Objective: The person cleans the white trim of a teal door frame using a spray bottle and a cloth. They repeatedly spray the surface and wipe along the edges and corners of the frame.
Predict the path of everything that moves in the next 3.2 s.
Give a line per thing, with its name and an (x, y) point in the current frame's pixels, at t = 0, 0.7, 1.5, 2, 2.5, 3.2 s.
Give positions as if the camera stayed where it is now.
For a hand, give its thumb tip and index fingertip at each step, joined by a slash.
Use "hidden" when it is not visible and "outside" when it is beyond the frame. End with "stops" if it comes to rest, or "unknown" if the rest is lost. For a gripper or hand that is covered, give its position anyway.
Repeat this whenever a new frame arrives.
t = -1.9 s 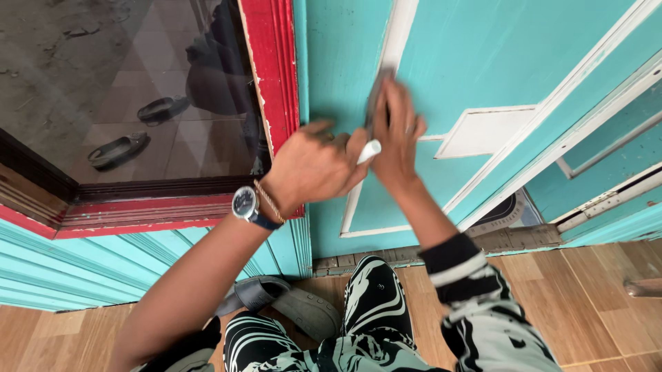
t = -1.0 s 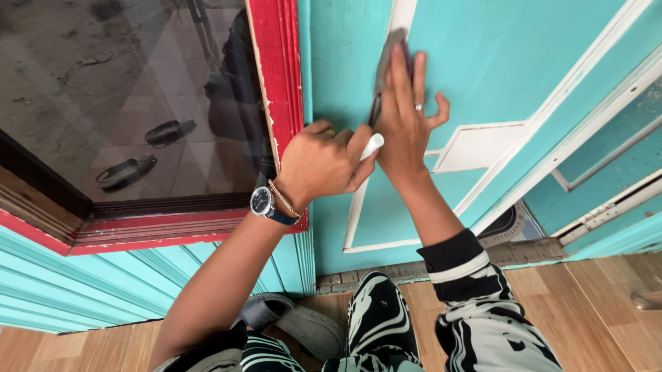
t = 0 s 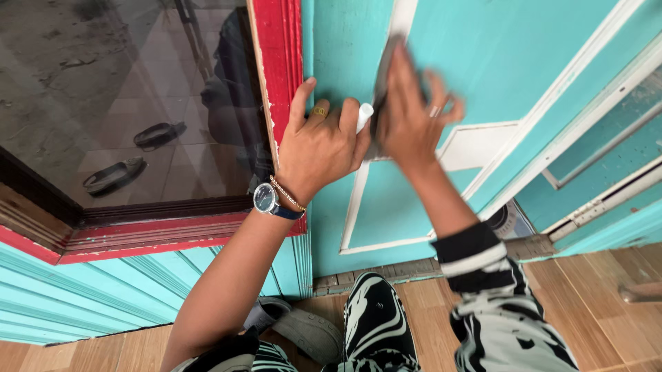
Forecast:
gray and purple cloth: (386, 72) (386, 67) (386, 39) (376, 37) (375, 8) (383, 9)
right hand: (398, 94)/(395, 63) (385, 95)/(390, 60) (400, 49)/(391, 16) (403, 13)/outside (391, 20)/outside (377, 35)/outside

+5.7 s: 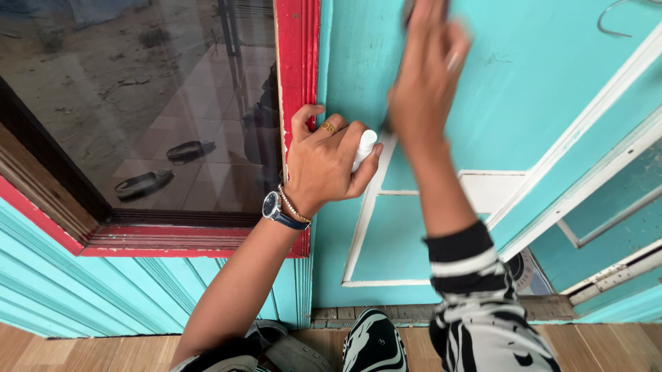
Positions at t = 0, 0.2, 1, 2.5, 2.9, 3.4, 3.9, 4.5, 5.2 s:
small white spray bottle: (364, 149) (361, 143) (355, 144) (336, 226) (353, 260) (368, 255) (371, 253) (373, 258) (366, 277)
gray and purple cloth: (403, 46) (407, 26) (406, 73) (368, 228) (381, 257) (384, 257) (386, 263) (385, 272) (436, 303)
left hand: (375, 144)/(362, 137) (369, 139)/(356, 134) (364, 137)/(351, 135) (344, 226)/(337, 211) (358, 252)/(356, 238) (373, 254)/(374, 238) (376, 254)/(377, 241) (377, 256)/(377, 244) (372, 278)/(375, 266)
right hand: (419, 51)/(421, 5) (416, 54)/(422, 13) (424, 48)/(427, 14) (380, 232)/(381, 203) (403, 246)/(386, 234) (395, 250)/(388, 239) (396, 254)/(387, 242) (395, 257)/(384, 246) (455, 294)/(441, 283)

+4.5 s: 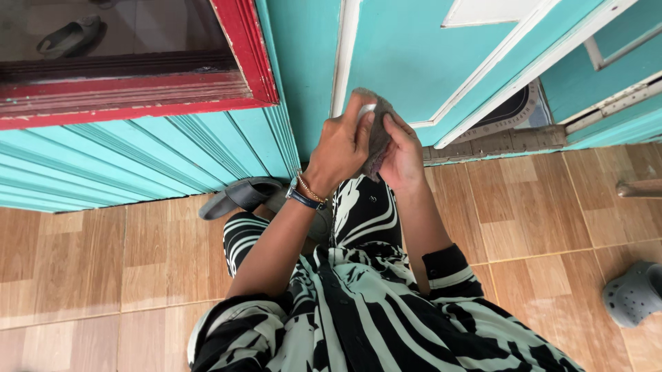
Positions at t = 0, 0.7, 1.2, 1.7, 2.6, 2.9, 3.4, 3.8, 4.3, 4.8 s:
small white spray bottle: (364, 117) (358, 142) (372, 153) (368, 173) (371, 175) (368, 177) (370, 178) (370, 178) (358, 147) (357, 145)
gray and purple cloth: (379, 134) (430, 163) (420, 138) (415, 125) (400, 129) (410, 129) (406, 134) (421, 129) (402, 134) (406, 133)
left hand: (369, 113)/(369, 98) (364, 142)/(366, 128) (376, 154)/(379, 147) (375, 165)/(377, 157) (380, 181)/(380, 161) (378, 184)/(377, 163) (378, 186)/(379, 163) (380, 185)/(380, 163) (347, 151)/(357, 126) (346, 150)/(353, 126)
right hand: (390, 116)/(377, 103) (450, 151)/(436, 142) (425, 135)/(433, 128) (415, 123)/(428, 111) (403, 132)/(417, 114) (408, 133)/(423, 115) (407, 138)/(421, 115) (418, 133)/(437, 115) (403, 140)/(417, 120) (408, 135)/(423, 115)

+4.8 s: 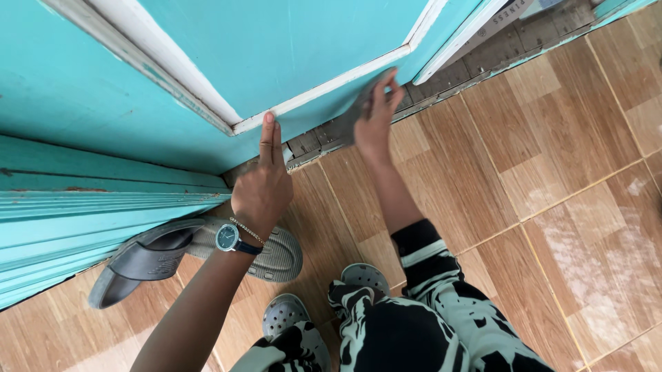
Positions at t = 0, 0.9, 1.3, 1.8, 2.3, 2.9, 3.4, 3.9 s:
gray and purple cloth: (362, 104) (366, 101) (365, 99) (348, 109) (344, 109) (357, 114) (360, 116) (367, 109)
right hand: (367, 106)/(384, 68) (368, 105)/(387, 63) (364, 109)/(380, 71) (356, 115)/(366, 78) (354, 113)/(362, 83) (366, 104)/(376, 78) (367, 104)/(374, 80) (370, 108)/(380, 84)

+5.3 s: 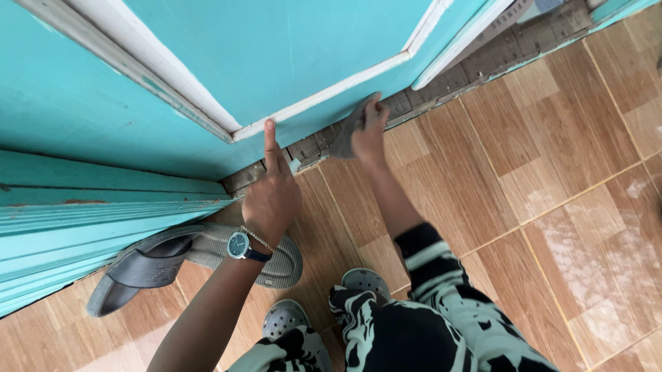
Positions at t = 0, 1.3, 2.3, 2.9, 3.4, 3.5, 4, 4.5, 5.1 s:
gray and purple cloth: (352, 130) (351, 129) (346, 133) (348, 135) (351, 135) (352, 134) (362, 125) (355, 130) (367, 119)
right hand: (359, 126)/(369, 95) (358, 125)/(365, 102) (355, 126)/(360, 105) (355, 126)/(358, 105) (361, 121)/(361, 103) (363, 122)/(363, 102) (370, 116)/(369, 99) (360, 125)/(357, 110) (376, 108)/(383, 100)

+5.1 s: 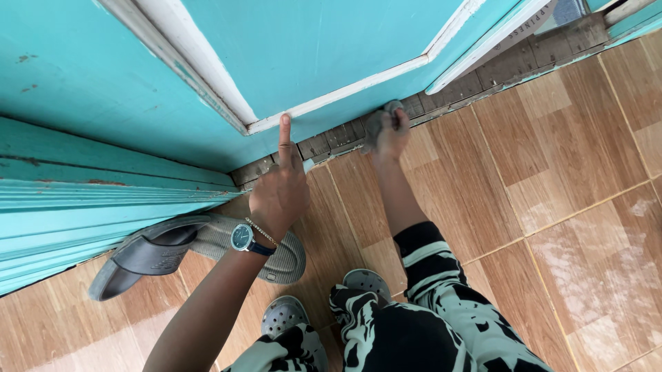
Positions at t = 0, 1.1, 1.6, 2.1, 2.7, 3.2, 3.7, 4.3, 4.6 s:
gray and purple cloth: (378, 124) (350, 137) (354, 134) (345, 134) (350, 135) (351, 131) (346, 132) (356, 135) (351, 131)
right hand: (387, 114)/(395, 106) (353, 135)/(364, 116) (357, 132)/(371, 112) (348, 137)/(361, 115) (356, 133)/(368, 112) (353, 135)/(364, 112) (350, 140)/(363, 118) (362, 128)/(374, 105) (357, 134)/(368, 111)

